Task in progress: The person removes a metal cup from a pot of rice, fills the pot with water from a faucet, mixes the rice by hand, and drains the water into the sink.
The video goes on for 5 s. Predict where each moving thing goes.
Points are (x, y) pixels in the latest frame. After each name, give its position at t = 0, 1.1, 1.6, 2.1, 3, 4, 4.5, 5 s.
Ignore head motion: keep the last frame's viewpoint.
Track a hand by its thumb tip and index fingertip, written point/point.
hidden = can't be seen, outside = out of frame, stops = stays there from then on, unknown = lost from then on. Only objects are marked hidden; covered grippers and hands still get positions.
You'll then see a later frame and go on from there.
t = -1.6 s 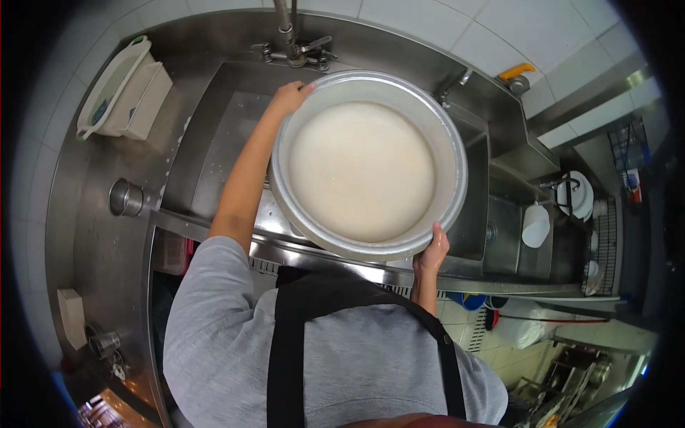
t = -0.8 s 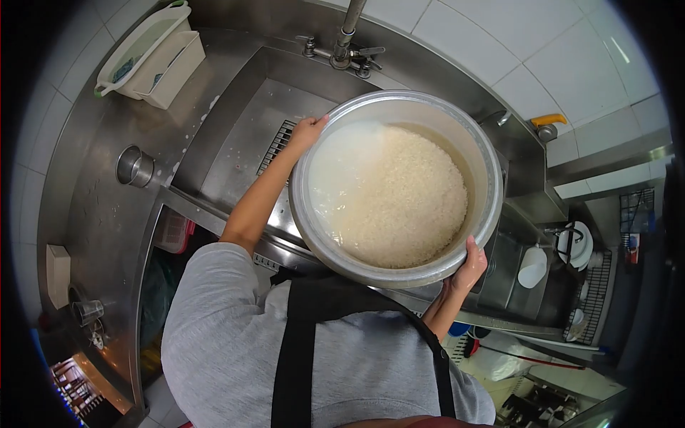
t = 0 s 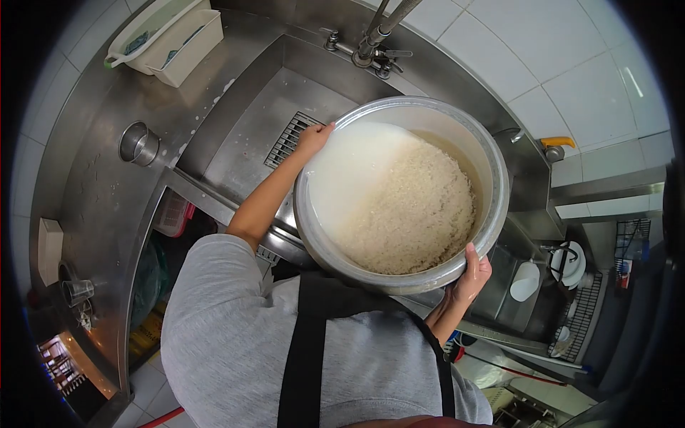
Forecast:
large metal pot of rice: (402, 194) (393, 201) (392, 200) (391, 199) (389, 197) (393, 198) stops
left hand: (333, 124)/(327, 135) (319, 136)/(315, 147) (314, 135)/(313, 149) (315, 137)/(312, 150) (317, 137)/(315, 152) (320, 141)/(320, 155) stops
right hand: (472, 244)/(468, 242) (462, 253)/(458, 250) (459, 249)/(454, 249) (454, 244)/(450, 250) (445, 243)/(444, 248) (449, 234)/(447, 242) (444, 232)/(443, 244) (439, 240)/(438, 250)

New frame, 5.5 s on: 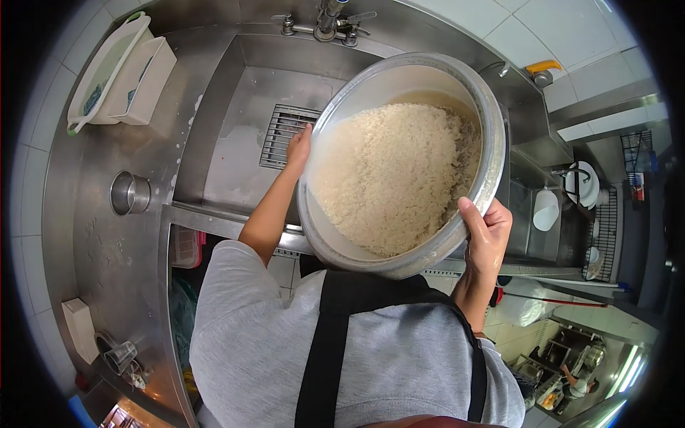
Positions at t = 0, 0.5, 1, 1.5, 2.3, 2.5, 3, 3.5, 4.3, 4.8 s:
large metal pot of rice: (402, 164) (404, 165) (401, 164) (401, 164) (426, 164) (436, 145) (426, 129) (426, 128) (434, 118) (433, 117)
left hand: (309, 125)/(313, 136) (309, 125)/(312, 137) (309, 125)/(312, 137) (308, 125)/(311, 136) (348, 97)/(332, 97) (361, 74)/(341, 72) (370, 58)/(343, 63) (371, 58)/(344, 63) (376, 49)/(349, 53) (377, 49)/(350, 53)

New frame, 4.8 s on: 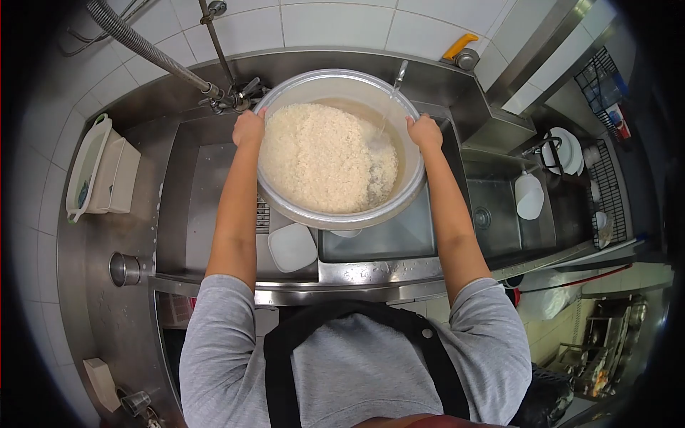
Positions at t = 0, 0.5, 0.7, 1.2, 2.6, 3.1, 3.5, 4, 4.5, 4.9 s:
right hand: (409, 119)/(424, 121) (369, 149)/(364, 125) (338, 151)/(351, 121) (346, 152)/(345, 147) (306, 146)/(303, 125) (310, 111)/(313, 102) (293, 195)/(277, 178) (328, 131)/(330, 115) (373, 109)/(364, 115) (368, 108)/(369, 113)

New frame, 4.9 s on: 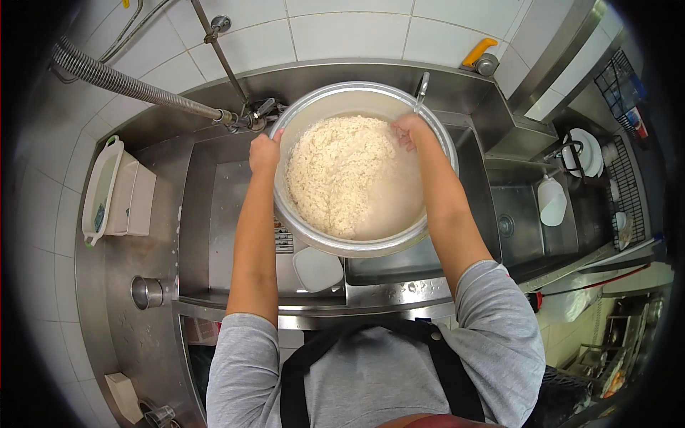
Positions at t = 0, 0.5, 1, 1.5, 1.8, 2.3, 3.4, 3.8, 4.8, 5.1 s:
large metal pot of rice: (364, 168) (365, 168) (363, 167) (364, 168) (363, 168) (361, 169) (348, 225) (347, 220) (338, 229) (339, 229)
small metal faucet handle: hidden hidden hidden hidden hidden hidden (425, 118) (413, 113) (405, 117) (405, 117)
left hand: (283, 130)/(266, 142) (284, 129)/(267, 141) (281, 131)/(266, 143) (282, 130)/(266, 142) (282, 130)/(266, 142) (282, 131)/(266, 143) (264, 179)/(248, 187) (263, 179)/(247, 190) (263, 180)/(251, 186) (263, 180)/(251, 184)
right hand: (391, 125)/(392, 130) (351, 192)/(346, 171) (368, 160)/(368, 156) (395, 132)/(392, 134) (414, 124)/(418, 128) (441, 134)/(448, 129) (435, 156)/(436, 171) (406, 113)/(414, 112) (311, 281)/(295, 263) (334, 268)/(315, 245)

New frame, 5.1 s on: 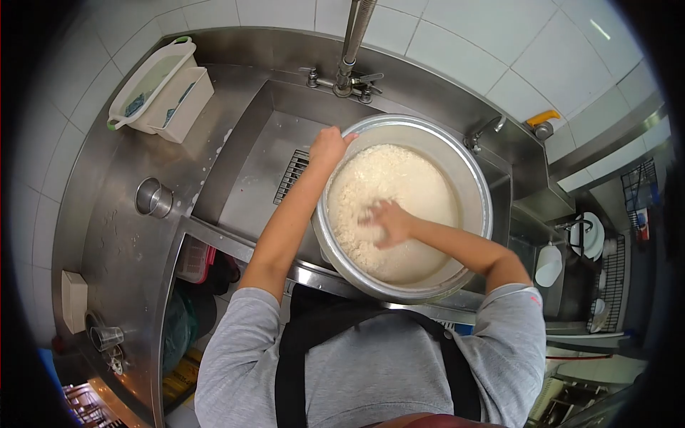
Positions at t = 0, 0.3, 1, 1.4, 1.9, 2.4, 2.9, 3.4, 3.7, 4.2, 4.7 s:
left hand: (357, 137)/(337, 136) (357, 136)/(337, 137) (358, 136)/(337, 137) (356, 136)/(336, 137) (356, 136)/(335, 137) (358, 135)/(336, 135) (354, 137)/(333, 136) (356, 135)/(335, 133) (357, 134)/(336, 133) (355, 129)/(337, 133) (352, 121)/(338, 132)
right hand: (379, 244)/(366, 217) (392, 237)/(383, 216) (360, 231)/(354, 204) (389, 234)/(380, 202) (344, 187)/(344, 179) (402, 246)/(382, 228) (408, 208)/(428, 187) (399, 242)/(390, 213) (408, 234)/(398, 208) (398, 171)/(401, 169) (354, 231)/(341, 214)

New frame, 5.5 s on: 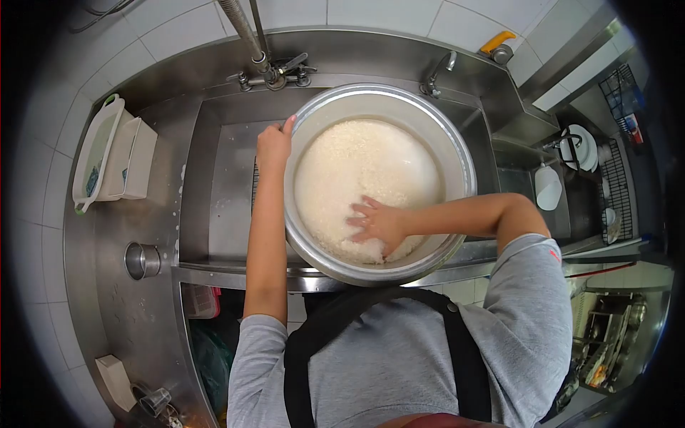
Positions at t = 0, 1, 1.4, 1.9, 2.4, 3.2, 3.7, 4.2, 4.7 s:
right hand: (382, 253)/(349, 239) (387, 184)/(395, 171) (375, 206)/(353, 184) (355, 166)/(351, 144) (357, 166)/(359, 146) (365, 154)/(358, 141) (364, 141)/(365, 141) (347, 173)/(350, 133) (471, 218)/(471, 223)

